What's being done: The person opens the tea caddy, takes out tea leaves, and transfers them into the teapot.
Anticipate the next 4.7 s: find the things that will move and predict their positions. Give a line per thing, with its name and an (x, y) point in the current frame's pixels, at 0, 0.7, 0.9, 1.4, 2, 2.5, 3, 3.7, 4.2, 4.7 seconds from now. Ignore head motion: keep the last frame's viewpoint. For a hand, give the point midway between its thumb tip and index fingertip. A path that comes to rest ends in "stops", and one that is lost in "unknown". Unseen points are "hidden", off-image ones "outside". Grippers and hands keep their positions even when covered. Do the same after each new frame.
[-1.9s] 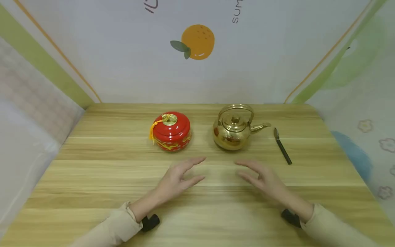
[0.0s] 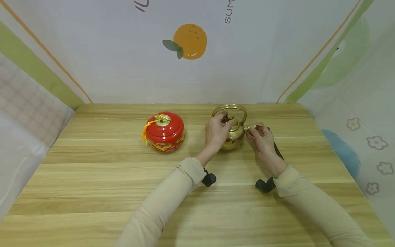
brass teapot lid: (230, 123) (231, 123) (231, 123) (233, 127) (228, 158) (219, 170) (219, 173) (219, 174) (198, 178) (198, 178)
left hand: (229, 115) (228, 115) (228, 114) (230, 120) (226, 152) (219, 166) (218, 170) (216, 168) (187, 147) (156, 121)
right hand: (249, 127) (249, 127) (249, 127) (249, 127) (249, 127) (249, 127) (249, 127) (250, 127) (259, 129) (203, 128)

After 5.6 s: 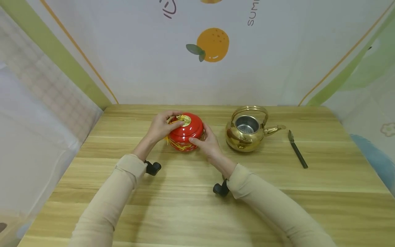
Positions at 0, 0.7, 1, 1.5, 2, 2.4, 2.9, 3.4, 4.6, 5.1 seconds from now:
red tea caddy lid with yellow tassel: (185, 125) (185, 125) (185, 124) (185, 124) (182, 121) (173, 120) (151, 132) (144, 141) (146, 145) (143, 145)
left hand: (181, 118) (182, 119) (182, 119) (181, 119) (178, 116) (167, 116) (147, 127) (141, 136) (142, 141) (152, 132)

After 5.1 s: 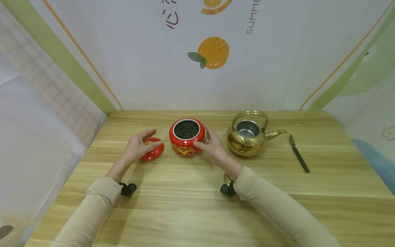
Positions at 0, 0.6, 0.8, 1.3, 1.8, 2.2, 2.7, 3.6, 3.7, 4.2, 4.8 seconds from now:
dark long-handled tea scoop: (299, 154) (299, 154) (299, 154) (299, 154) (298, 154) (297, 154) (301, 150) (281, 114) (263, 115) (206, 128) (201, 127)
left hand: (155, 137) (168, 133) (170, 132) (174, 132) stops
right hand: (197, 134) (225, 149) (251, 149) (299, 156) (301, 164) (303, 166) (309, 158) (292, 119) (275, 120) (213, 126) (204, 123)

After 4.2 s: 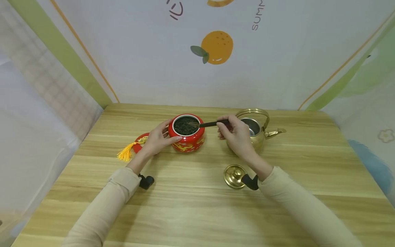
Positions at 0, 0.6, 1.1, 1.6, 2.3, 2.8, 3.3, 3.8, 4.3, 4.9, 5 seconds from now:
dark long-handled tea scoop: (209, 124) (202, 124) (198, 124) (197, 126) (196, 128) (197, 128) (201, 129) (207, 127) (221, 129) (257, 135) (266, 136)
right hand: (215, 123) (205, 120) (197, 123) (194, 127) (192, 128) (196, 129) (202, 130) (208, 128) (227, 133) (265, 142) (274, 144)

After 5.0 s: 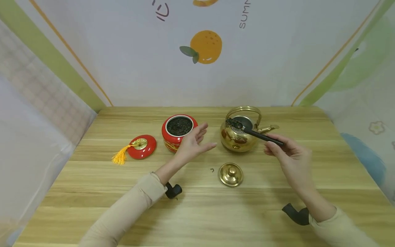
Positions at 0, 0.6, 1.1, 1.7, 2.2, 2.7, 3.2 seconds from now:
dark long-handled tea scoop: (254, 133) (264, 131) (264, 130) (262, 126) (259, 124) (261, 126) (250, 131)
left hand: (208, 133) (222, 129) (229, 128) (229, 128) (229, 128) (228, 128) (205, 128)
right hand: (265, 141) (275, 137) (272, 134) (267, 126) (266, 119) (268, 123) (257, 132)

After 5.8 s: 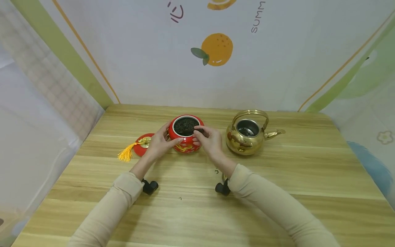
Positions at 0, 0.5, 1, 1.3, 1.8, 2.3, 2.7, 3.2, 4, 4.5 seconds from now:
dark long-handled tea scoop: (194, 129) (194, 129) (197, 129) (200, 130) (205, 128) (217, 128) (237, 131) (268, 135) (272, 133) (270, 131)
left hand: (173, 129) (173, 129) (173, 130) (173, 130) (173, 129) (173, 126) (182, 122) (216, 130) (234, 131) (236, 132)
right hand: (191, 130) (192, 130) (197, 130) (201, 130) (208, 129) (224, 131) (247, 136) (278, 141) (281, 136) (276, 132)

